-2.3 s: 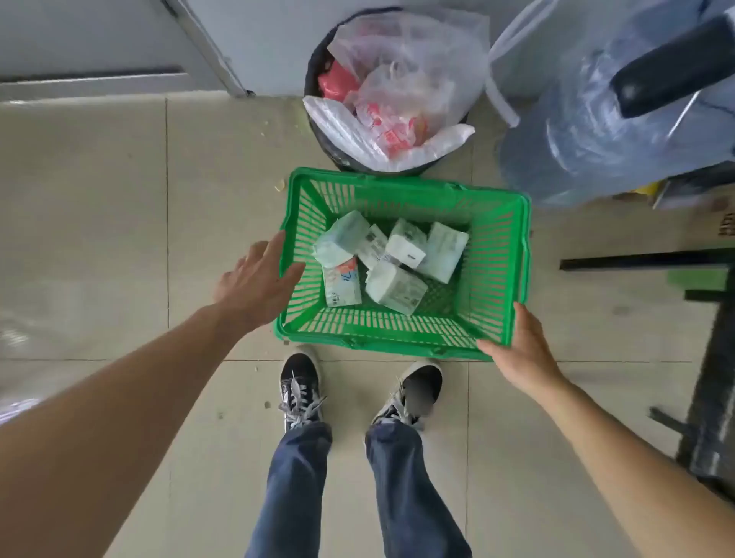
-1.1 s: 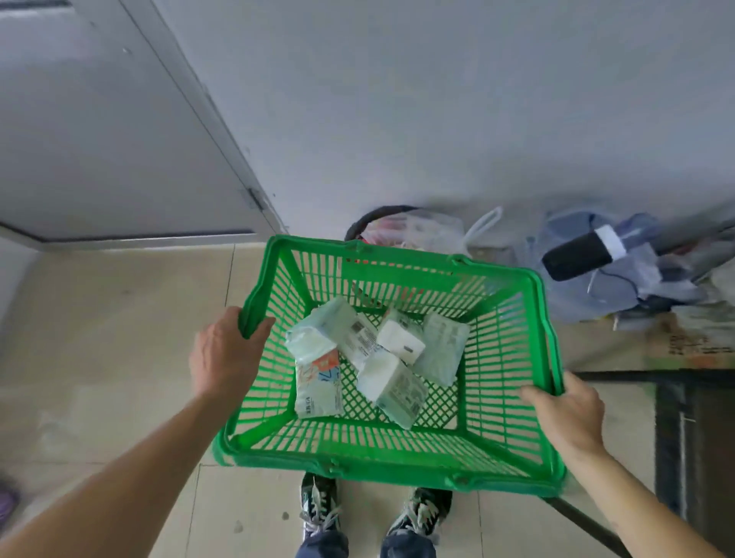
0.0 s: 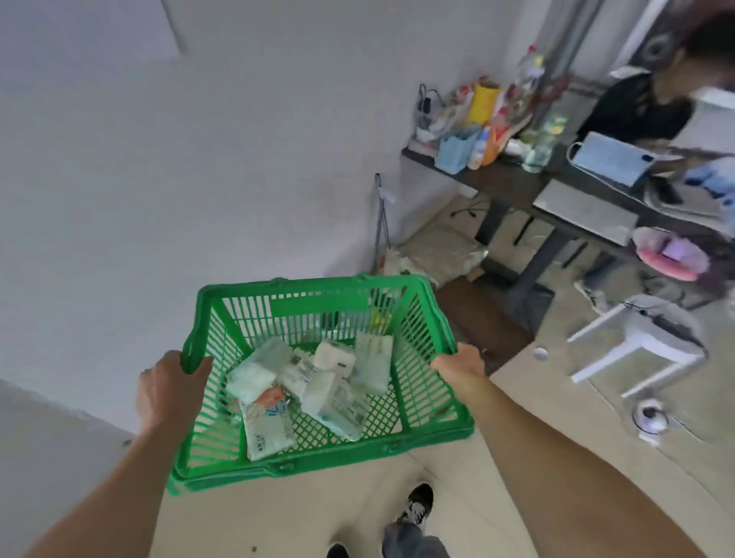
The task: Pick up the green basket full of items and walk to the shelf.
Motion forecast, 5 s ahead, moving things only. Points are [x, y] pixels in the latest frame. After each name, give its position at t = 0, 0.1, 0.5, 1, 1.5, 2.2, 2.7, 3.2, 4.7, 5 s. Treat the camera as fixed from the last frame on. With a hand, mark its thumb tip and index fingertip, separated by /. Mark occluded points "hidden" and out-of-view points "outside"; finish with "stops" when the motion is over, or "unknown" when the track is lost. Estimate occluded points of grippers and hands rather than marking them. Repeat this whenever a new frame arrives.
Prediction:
green plastic shopping basket: [322, 380] [343, 389] [475, 457] outside outside outside outside outside outside outside
light blue tissue pack: [258, 369] [286, 369] [421, 413] [614, 494] outside outside outside outside outside outside
white and green tissue pack with barcode: [335, 404] [356, 414] [479, 493] outside outside outside outside outside outside outside
orange and white tissue pack: [266, 422] [290, 422] [413, 470] [599, 550] outside outside outside outside outside outside
white tissue pack with black print: [334, 359] [359, 367] [490, 444] outside outside outside outside outside outside outside
white tissue pack with barcode: [299, 374] [322, 376] [451, 436] [642, 536] outside outside outside outside outside outside
pale blue-green tissue pack: [372, 361] [396, 374] [525, 471] outside outside outside outside outside outside outside
left hand: [207, 360]/[193, 380] [238, 355]/[223, 373] [384, 380]/[372, 388] [582, 447]/[561, 445] outside/[717, 437] outside outside outside outside outside
right hand: [433, 361]/[440, 355] [456, 386]/[465, 379] [601, 516]/[614, 522] outside outside outside outside outside outside outside

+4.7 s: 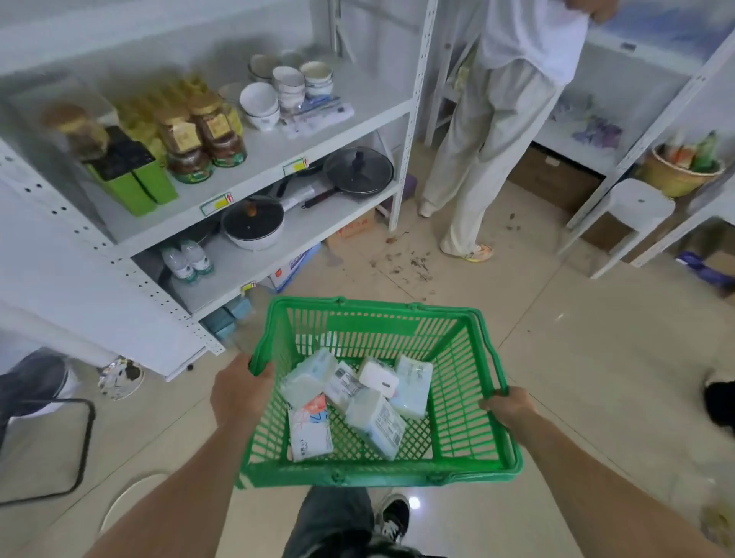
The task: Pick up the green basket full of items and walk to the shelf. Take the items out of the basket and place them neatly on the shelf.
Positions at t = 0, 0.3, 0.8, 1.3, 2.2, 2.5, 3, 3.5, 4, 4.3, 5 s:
green plastic shopping basket: [379, 394] [371, 313] [364, 238] [370, 222] [359, 276] [350, 287] stops
light blue tissue pack: [308, 377] [312, 306] [317, 249] [329, 237] [331, 289] [324, 297] [320, 292] [319, 306] [324, 307] [335, 314] [339, 313]
white and green tissue pack with barcode: [376, 421] [372, 331] [372, 249] [375, 225] [362, 279] [355, 287] [349, 289] [348, 298] [348, 306] [351, 307] [351, 292]
orange and white tissue pack: [309, 427] [318, 357] [331, 299] [348, 280] [346, 317] [339, 324] [331, 328] stops
white tissue pack with black print: [378, 376] [373, 313] [363, 257] [364, 240] [356, 284] [346, 290] [341, 295] stops
white tissue pack with barcode: [342, 384] [343, 325] [342, 274] [349, 260] [345, 300] [336, 306] stops
pale blue-green tissue pack: [411, 385] [403, 320] [389, 258] [385, 236] [370, 279] [361, 284] stops
left hand: [269, 363]/[260, 376] [277, 296]/[272, 305] [288, 242]/[281, 249] [308, 239]/[304, 246] [318, 298]/[314, 303] [311, 309]/[308, 316] [313, 299]/[304, 295] [310, 311]/[322, 319] [331, 309]/[329, 313] [343, 320]/[335, 322] [349, 319]/[338, 320]
right hand: [478, 408]/[488, 405] [457, 315]/[468, 313] [431, 228]/[439, 226] [422, 205]/[424, 205] [396, 258]/[397, 255] [388, 267]/[389, 265] [368, 262]/[365, 254] [353, 308]/[349, 301] [355, 314]/[344, 304] [361, 314]/[353, 308] [357, 301]/[352, 294]

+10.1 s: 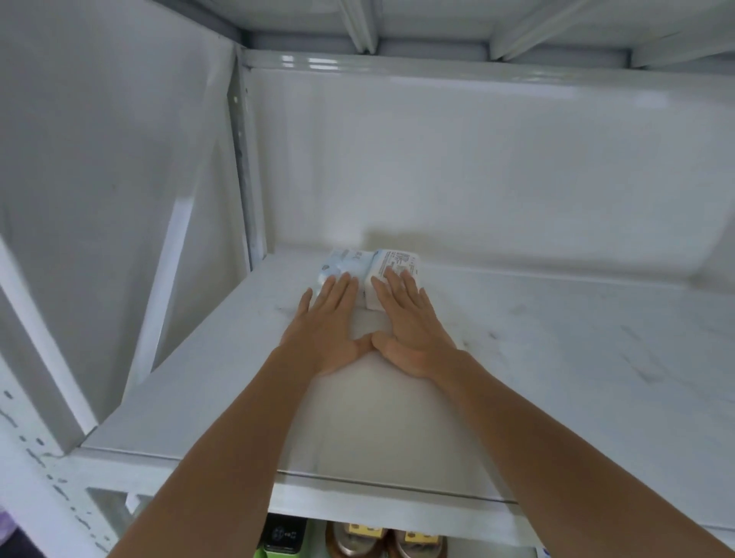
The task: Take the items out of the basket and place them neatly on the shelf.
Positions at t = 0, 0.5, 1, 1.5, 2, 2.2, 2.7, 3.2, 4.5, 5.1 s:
left hand: [380, 332]/[352, 276] [341, 339]/[320, 299] outside/[367, 490] outside outside outside outside outside outside outside
right hand: [372, 331]/[378, 276] [441, 365]/[439, 320] outside/[467, 501] outside outside outside outside outside outside outside/[479, 548]

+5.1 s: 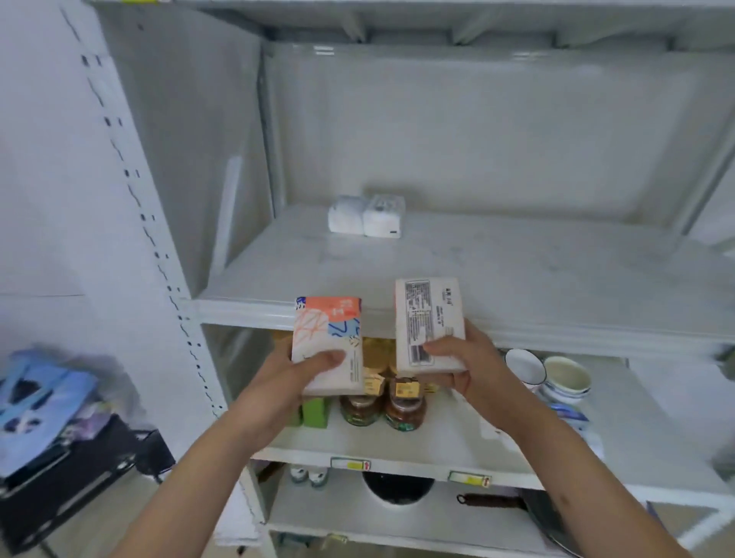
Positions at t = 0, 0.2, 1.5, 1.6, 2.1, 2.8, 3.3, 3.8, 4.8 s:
orange and white tissue pack: [327, 344] [323, 284] [338, 244] [339, 241] [342, 234] [336, 233] stops
white tissue pack with black print: [430, 324] [420, 280] [406, 246] [403, 243] [395, 237] stops
left hand: [346, 362]/[334, 337] [340, 294]/[327, 281] [336, 259]/[323, 235] [336, 256]/[325, 233] [338, 249]/[328, 227] [332, 341]/[299, 302] outside outside outside
right hand: [421, 352]/[423, 325] [409, 297]/[411, 286] [407, 261]/[420, 232] [403, 258]/[416, 230] [394, 252]/[408, 227] [415, 341]/[436, 303] outside outside outside

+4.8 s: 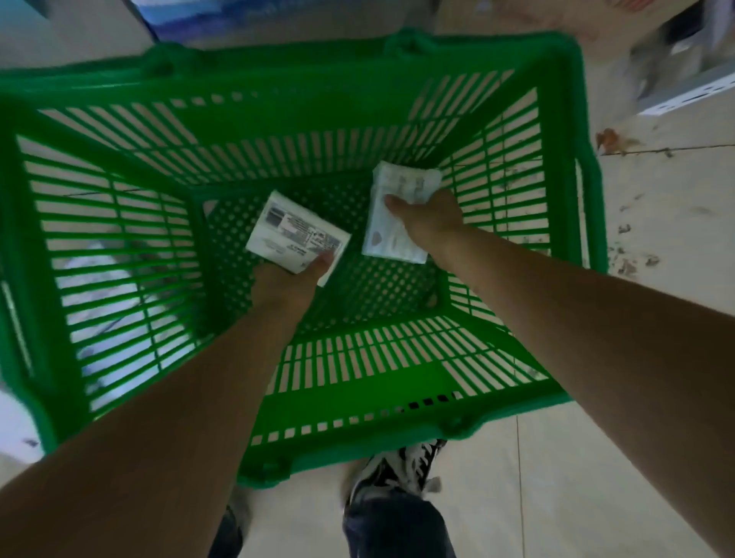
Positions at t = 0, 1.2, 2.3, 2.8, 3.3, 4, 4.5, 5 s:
white tissue pack with barcode: [297, 237] [225, 282] hidden hidden hidden hidden hidden hidden
pale blue-green tissue pack: [400, 212] [474, 258] hidden hidden hidden hidden hidden hidden
left hand: [332, 254]/[296, 257] [204, 356]/[209, 290] unknown
right hand: [383, 194]/[417, 198] [403, 239]/[412, 232] unknown

